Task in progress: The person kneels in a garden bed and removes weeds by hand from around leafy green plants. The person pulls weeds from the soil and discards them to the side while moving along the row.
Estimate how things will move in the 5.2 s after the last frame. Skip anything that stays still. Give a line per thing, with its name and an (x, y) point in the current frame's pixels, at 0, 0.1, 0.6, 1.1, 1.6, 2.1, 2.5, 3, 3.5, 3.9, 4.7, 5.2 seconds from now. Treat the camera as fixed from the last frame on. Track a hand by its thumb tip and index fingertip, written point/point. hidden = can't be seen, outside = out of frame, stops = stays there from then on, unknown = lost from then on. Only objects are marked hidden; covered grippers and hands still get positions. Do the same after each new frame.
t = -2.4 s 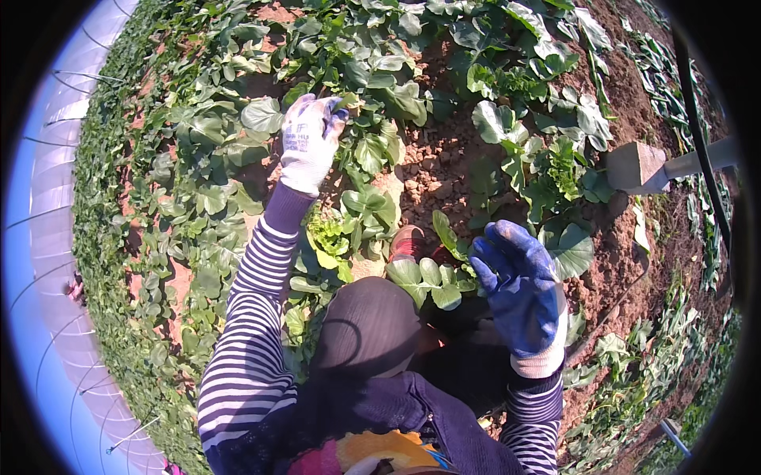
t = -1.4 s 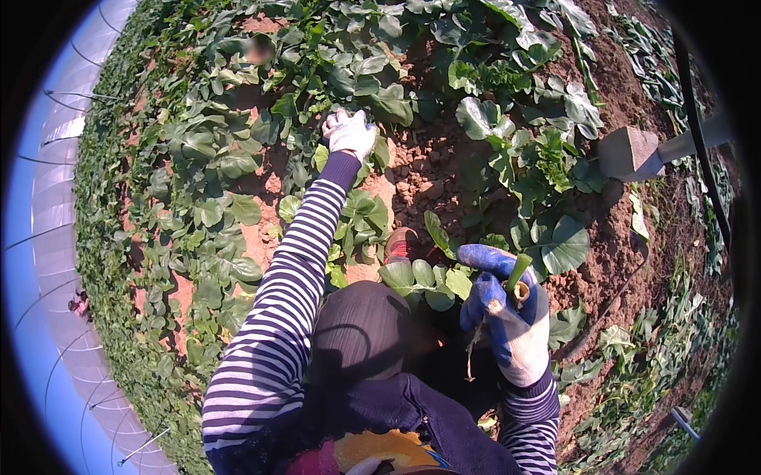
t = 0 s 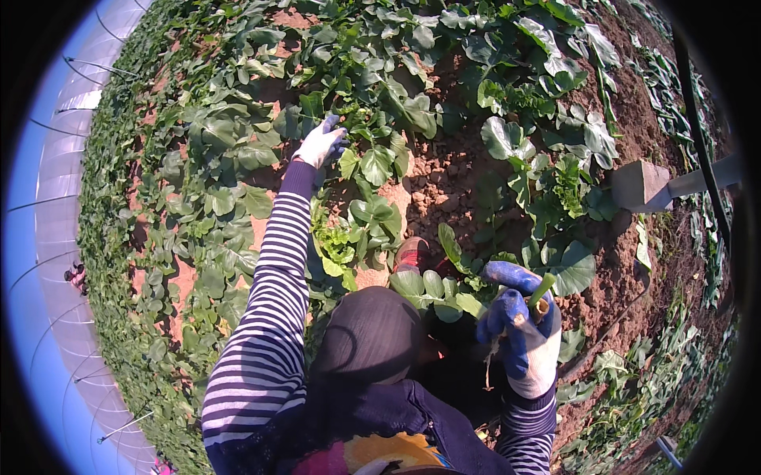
left hand: (342, 124)/(340, 115) (346, 119)/(347, 116) (347, 104)/(347, 92) (339, 98)/(340, 95) (337, 99)/(348, 93) (345, 88)/(335, 87) (361, 136)/(369, 120) (339, 134)/(357, 126) (375, 133)/(370, 133) (385, 129)/(368, 128) (377, 135)/(373, 136) (380, 144)/(370, 142)
right hand: (507, 291)/(496, 272) (510, 289)/(498, 271) (508, 288)/(499, 271) (507, 293)/(497, 274) (508, 297)/(493, 274) (507, 292)/(495, 273) (499, 294)/(487, 270) (497, 310)/(489, 277) (507, 302)/(493, 279) (502, 308)/(494, 276) (507, 285)/(490, 268) (512, 295)/(496, 277)

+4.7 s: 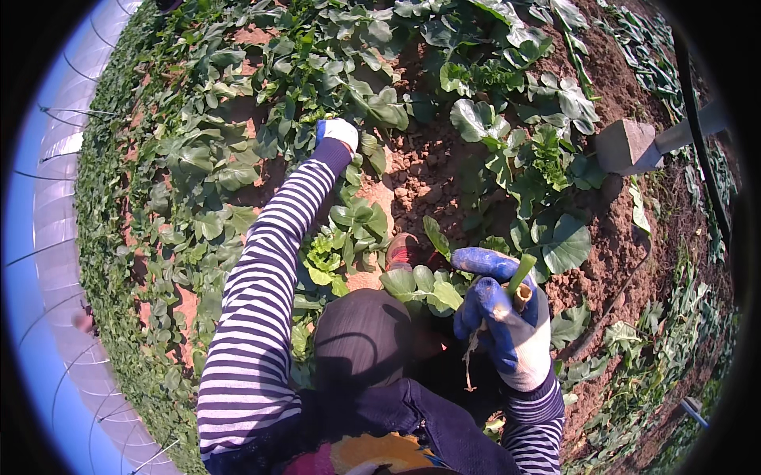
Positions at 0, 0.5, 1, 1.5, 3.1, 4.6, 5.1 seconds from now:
left hand: (347, 138)/(344, 139) (350, 147)/(341, 146) (380, 148)/(362, 133) (354, 128)/(346, 126) (352, 131)/(344, 129) (303, 210)/(303, 198) (356, 174)/(350, 155)
right hand: (481, 277)/(465, 260) (489, 286)/(473, 268) (486, 280)/(471, 261) (486, 285)/(471, 267) (484, 294)/(469, 268) (706, 337)/(702, 320) (518, 250)/(488, 205)

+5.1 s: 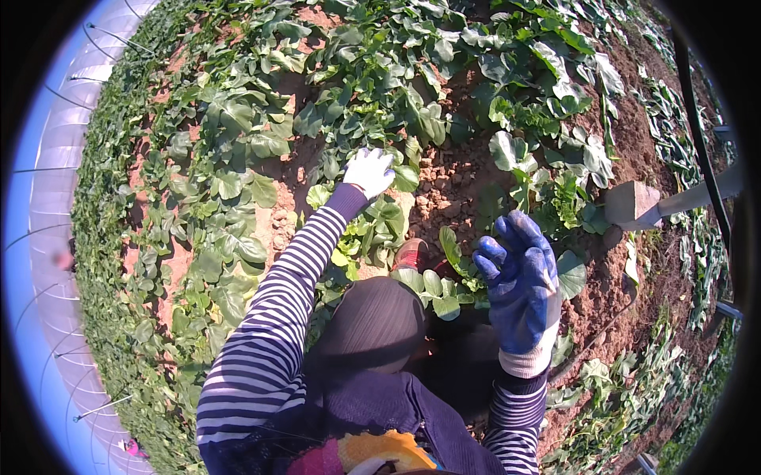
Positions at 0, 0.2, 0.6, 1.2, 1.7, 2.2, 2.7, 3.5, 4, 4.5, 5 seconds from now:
left hand: (390, 172)/(388, 154) (391, 173)/(387, 155) (368, 117)/(362, 94) (354, 95)/(358, 80) (336, 113)/(339, 100) (327, 135)/(328, 128) (339, 141)/(346, 126) (347, 127)/(348, 117) (363, 116)/(355, 117) (366, 129)/(359, 119) (367, 126)/(356, 118)
right hand: (545, 257)/(523, 220) (526, 255)/(502, 230) (529, 255)/(500, 232) (528, 257)/(501, 237) stops

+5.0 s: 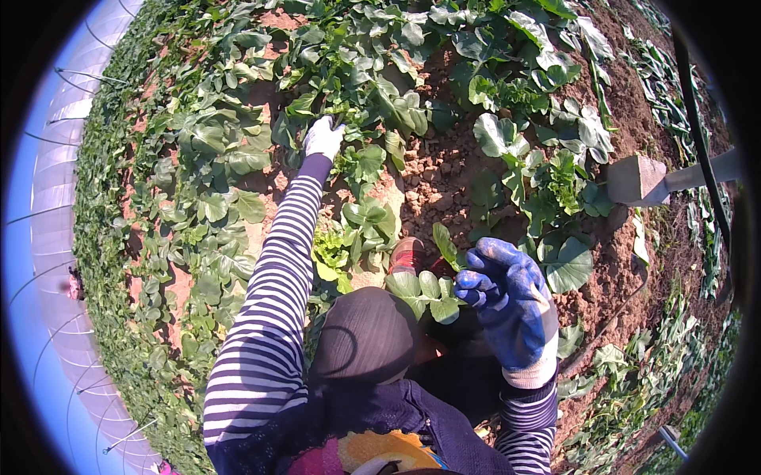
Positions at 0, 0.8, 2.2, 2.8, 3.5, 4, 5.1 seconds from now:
left hand: (342, 126)/(330, 119) (326, 120)/(329, 115) (310, 107)/(330, 95) (520, 404)/(560, 409) (542, 408)/(576, 397) (550, 418)/(582, 399) (549, 405)/(578, 387)
right hand: (523, 267)/(491, 244) (522, 264)/(485, 242) (528, 270)/(493, 247) (530, 285)/(506, 254) (613, 263)/(615, 251) (582, 183)/(588, 174) (588, 183)/(595, 177)

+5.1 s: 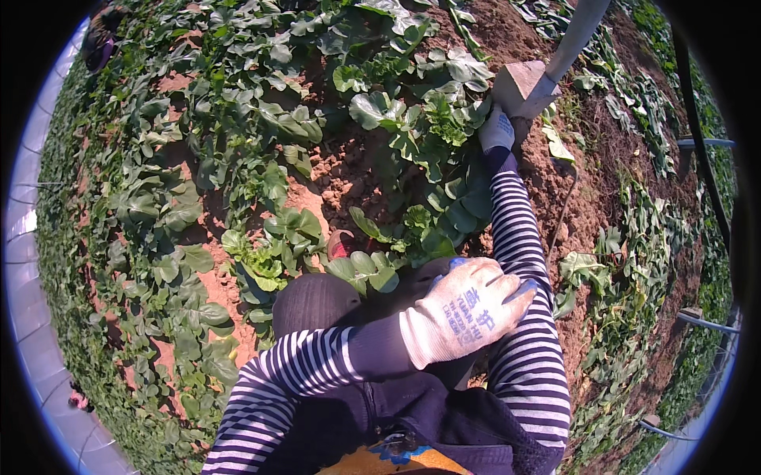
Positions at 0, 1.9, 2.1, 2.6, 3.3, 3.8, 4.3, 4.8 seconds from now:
left hand: (510, 324)/(530, 294) (502, 325)/(517, 302) (500, 325)/(515, 302) (506, 318)/(521, 291) (490, 310)/(508, 285) (482, 310)/(507, 289) (475, 319)/(498, 295) (478, 313)/(501, 290)
right hand: (484, 116)/(490, 108) (499, 138)/(505, 125) (485, 135)/(496, 115) (494, 122)/(495, 109) (535, 262)/(552, 265) (575, 208)/(584, 210) (578, 184)/(580, 186) (588, 184)/(585, 182)

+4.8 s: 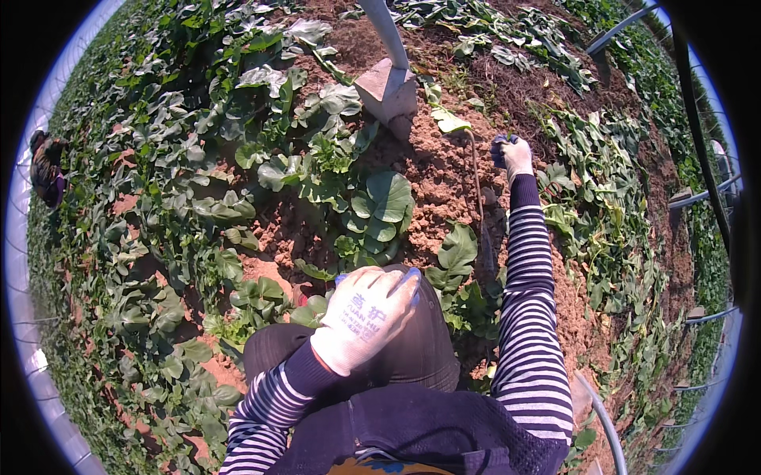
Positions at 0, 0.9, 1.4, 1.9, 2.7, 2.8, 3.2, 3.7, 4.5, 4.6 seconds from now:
left hand: (407, 306)/(413, 278) (404, 311)/(412, 282) (408, 311)/(414, 282) (410, 306)/(416, 277) (410, 280)/(405, 257) (410, 278)/(405, 255) (401, 262)/(402, 228) (386, 228)/(369, 188) (408, 239)/(393, 200) (417, 246)/(399, 202)
right hand: (500, 138)/(498, 138) (493, 142)/(503, 146) (502, 148)/(506, 146) (511, 144)/(513, 144) (423, 159)/(416, 158) (413, 164)/(405, 164) (398, 183)/(387, 167) (434, 211)/(405, 181) (375, 287)/(385, 239) (379, 283)/(387, 238)

